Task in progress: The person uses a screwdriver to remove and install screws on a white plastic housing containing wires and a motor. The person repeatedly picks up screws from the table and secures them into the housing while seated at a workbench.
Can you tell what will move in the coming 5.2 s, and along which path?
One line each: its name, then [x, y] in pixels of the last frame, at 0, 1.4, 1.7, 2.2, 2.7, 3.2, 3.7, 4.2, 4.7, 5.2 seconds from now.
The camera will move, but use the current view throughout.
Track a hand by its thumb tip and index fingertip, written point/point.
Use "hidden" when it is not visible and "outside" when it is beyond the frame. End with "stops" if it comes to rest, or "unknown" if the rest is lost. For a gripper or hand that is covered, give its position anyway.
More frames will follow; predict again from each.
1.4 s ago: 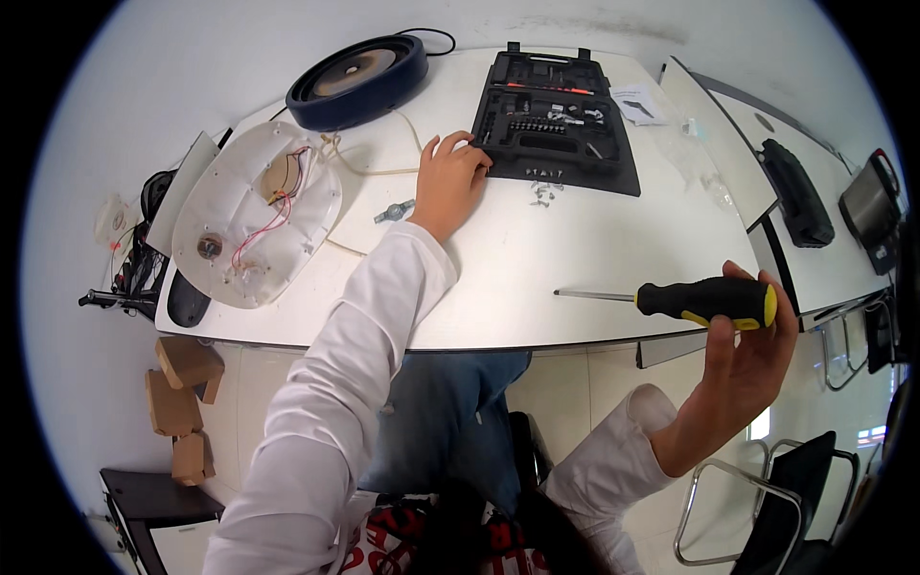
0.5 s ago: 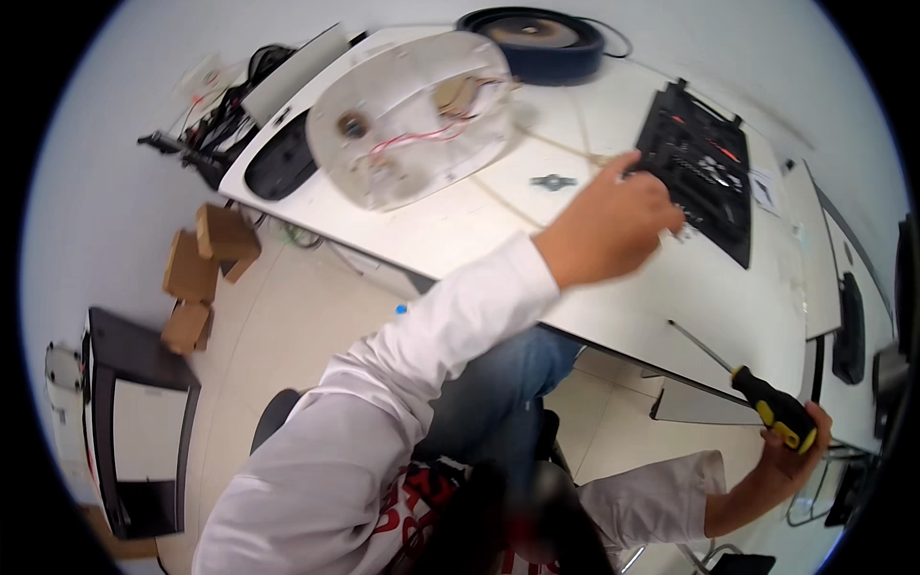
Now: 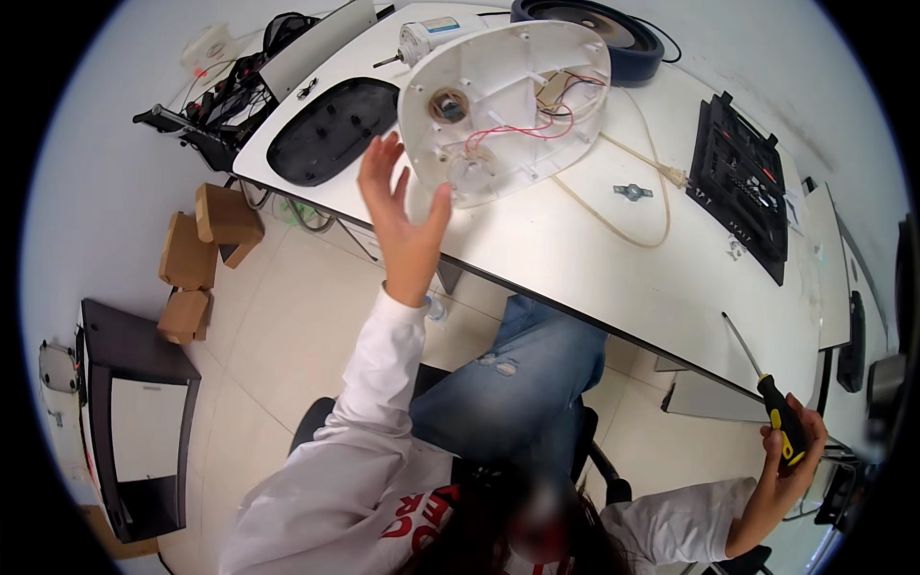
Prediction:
black and yellow screwdriver: [769, 390] [556, 292] [558, 294] [567, 294] [605, 284] [590, 300] [594, 298] [590, 295] stops
left hand: [446, 191]/[379, 140] [477, 180]/[448, 150] [476, 179]/[446, 148] [491, 179]/[460, 149] [507, 186]/[475, 155] stops
right hand: [785, 429]/[806, 414] [592, 373]/[625, 345] [599, 362]/[628, 343] [604, 371]/[643, 343] [673, 360]/[698, 326] [611, 394]/[648, 352] [618, 389]/[666, 340] [611, 366]/[639, 308] [616, 361]/[647, 306] [607, 358]/[637, 300]

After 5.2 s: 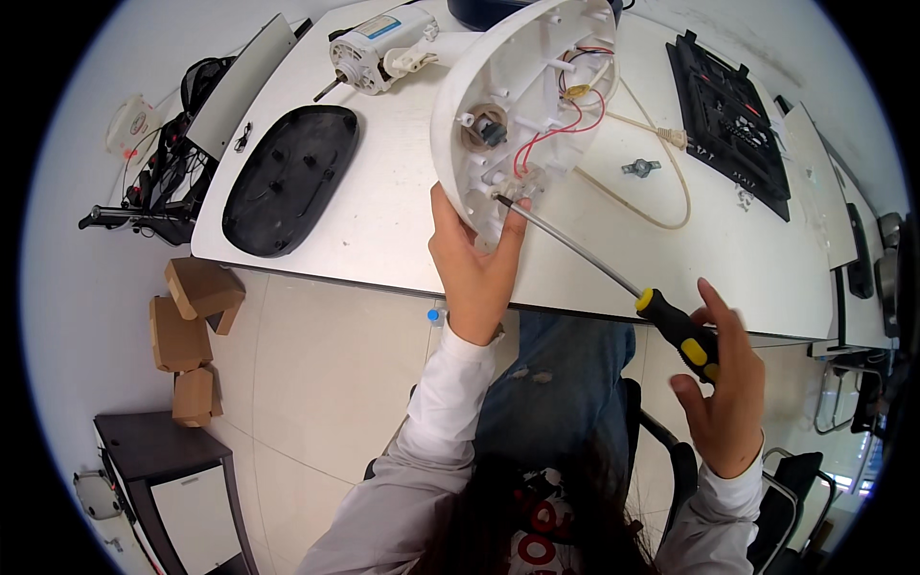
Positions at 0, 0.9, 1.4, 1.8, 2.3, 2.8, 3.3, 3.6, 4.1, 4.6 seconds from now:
left hand: [526, 201]/[474, 171] [526, 200]/[474, 171] [528, 203]/[469, 166] [508, 281]/[441, 234] [648, 309]/[646, 285] [661, 335]/[663, 296] [661, 344]/[662, 290] [655, 333]/[654, 287] [645, 332]/[642, 284] [642, 332]/[639, 280]
right hand: [672, 365]/[695, 305] [668, 351]/[679, 306] [682, 345]/[678, 297] [684, 341]/[680, 311] [697, 354]/[719, 311] [682, 377]/[718, 349] [694, 377]/[719, 349] [695, 385]/[711, 348] [673, 392]/[709, 353] [674, 394]/[699, 361]

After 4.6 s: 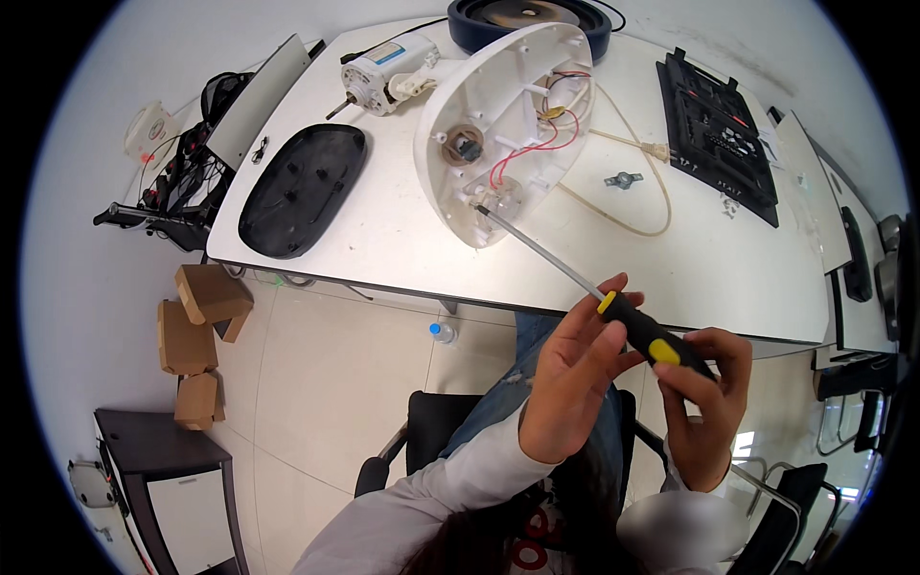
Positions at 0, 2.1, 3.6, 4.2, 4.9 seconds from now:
black and yellow screwdriver: [609, 302] [612, 305] [668, 359] [701, 387] [697, 387]
small silver screw: hidden [477, 209] [483, 232] [696, 386] [686, 374]
left hand: [611, 321]/[614, 279] [471, 232]/[493, 231] [475, 245]/[489, 226] [676, 386]/[682, 370] [672, 376]/[688, 365]
right hand: [652, 387]/[670, 349] [654, 380]/[660, 353] [707, 414]/[742, 374] [675, 386]/[678, 362] [682, 378]/[686, 363]

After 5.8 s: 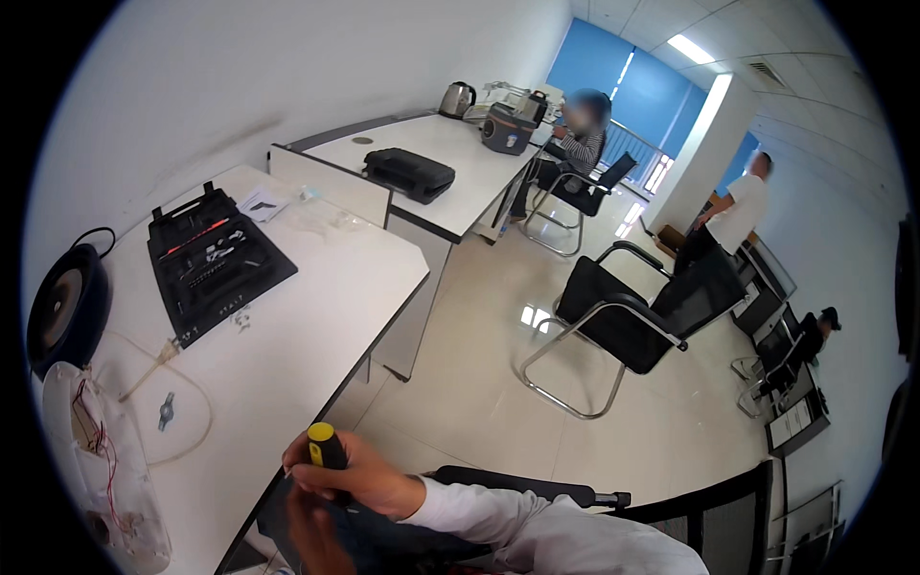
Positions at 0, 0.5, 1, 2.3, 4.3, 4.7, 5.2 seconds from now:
black and yellow screwdriver: [336, 467] [303, 504] [234, 496] [219, 481] stops
small silver screw: [280, 459] [267, 405] [210, 305] [204, 324] stops
left hand: [314, 502]/[302, 481] [325, 517]/[310, 493] [252, 512]/[248, 493] [226, 481]/[230, 479] [234, 480]/[233, 480] [235, 481]/[234, 481] [233, 475]/[230, 472]
right hand: [297, 470]/[289, 465] [279, 400]/[268, 392] [217, 300]/[219, 297] [216, 320]/[215, 315] [218, 318]/[217, 314] [220, 322]/[216, 317] [213, 295]/[218, 294]

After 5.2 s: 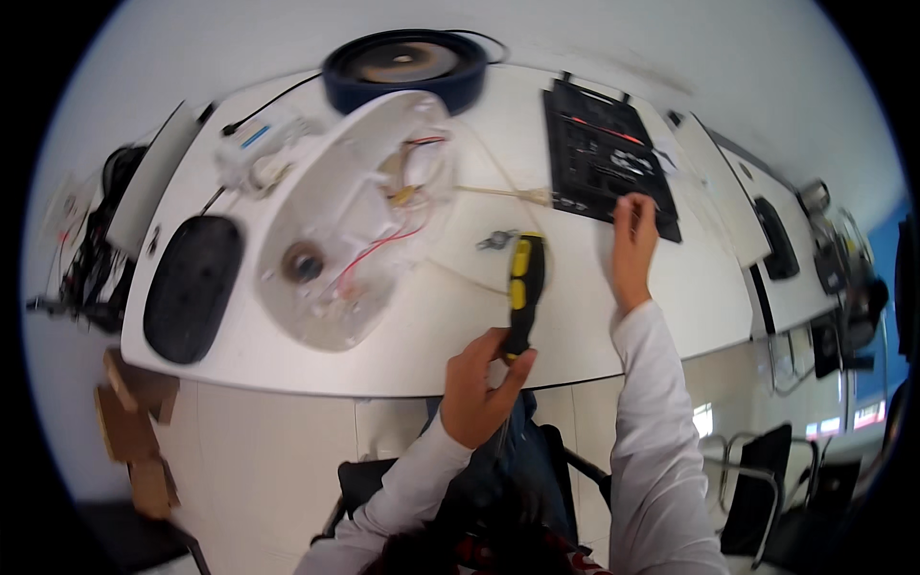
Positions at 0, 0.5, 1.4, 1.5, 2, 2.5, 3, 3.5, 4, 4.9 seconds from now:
black and yellow screwdriver: [516, 345] [550, 421] [500, 374] [498, 374] [495, 373] [510, 371] [513, 360] [512, 358] [510, 358] [519, 364]
left hand: [533, 354]/[523, 344] [525, 427]/[540, 408] [369, 304]/[343, 276] stops
right hand: [622, 200]/[622, 202] [620, 431]/[611, 381] [536, 409]/[539, 385] [534, 408]/[537, 384] [531, 406]/[531, 383] [556, 401]/[556, 385] [548, 380]/[536, 370] [546, 378]/[535, 365] [547, 376]/[534, 366] [561, 395]/[563, 376]

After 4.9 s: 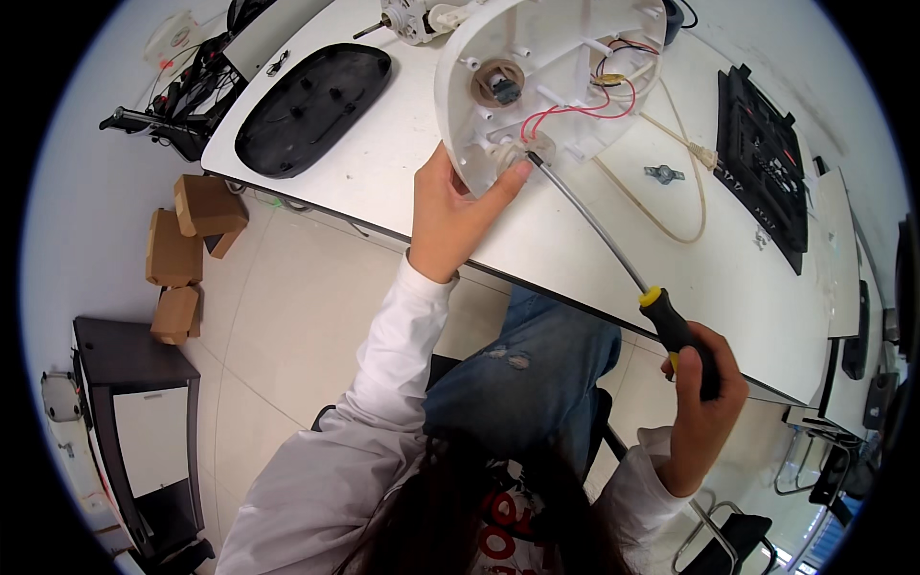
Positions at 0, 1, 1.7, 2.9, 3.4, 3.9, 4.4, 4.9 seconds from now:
black and yellow screwdriver: [651, 298] [676, 309] [668, 308] [657, 308] [665, 314] [659, 309] stops
right hand: [680, 348]/[686, 329] [688, 381]/[722, 338] [683, 373]/[702, 331] [665, 351]/[677, 314] [672, 353]/[683, 320] [663, 349]/[676, 315] [661, 349]/[674, 316] [656, 354]/[676, 311]

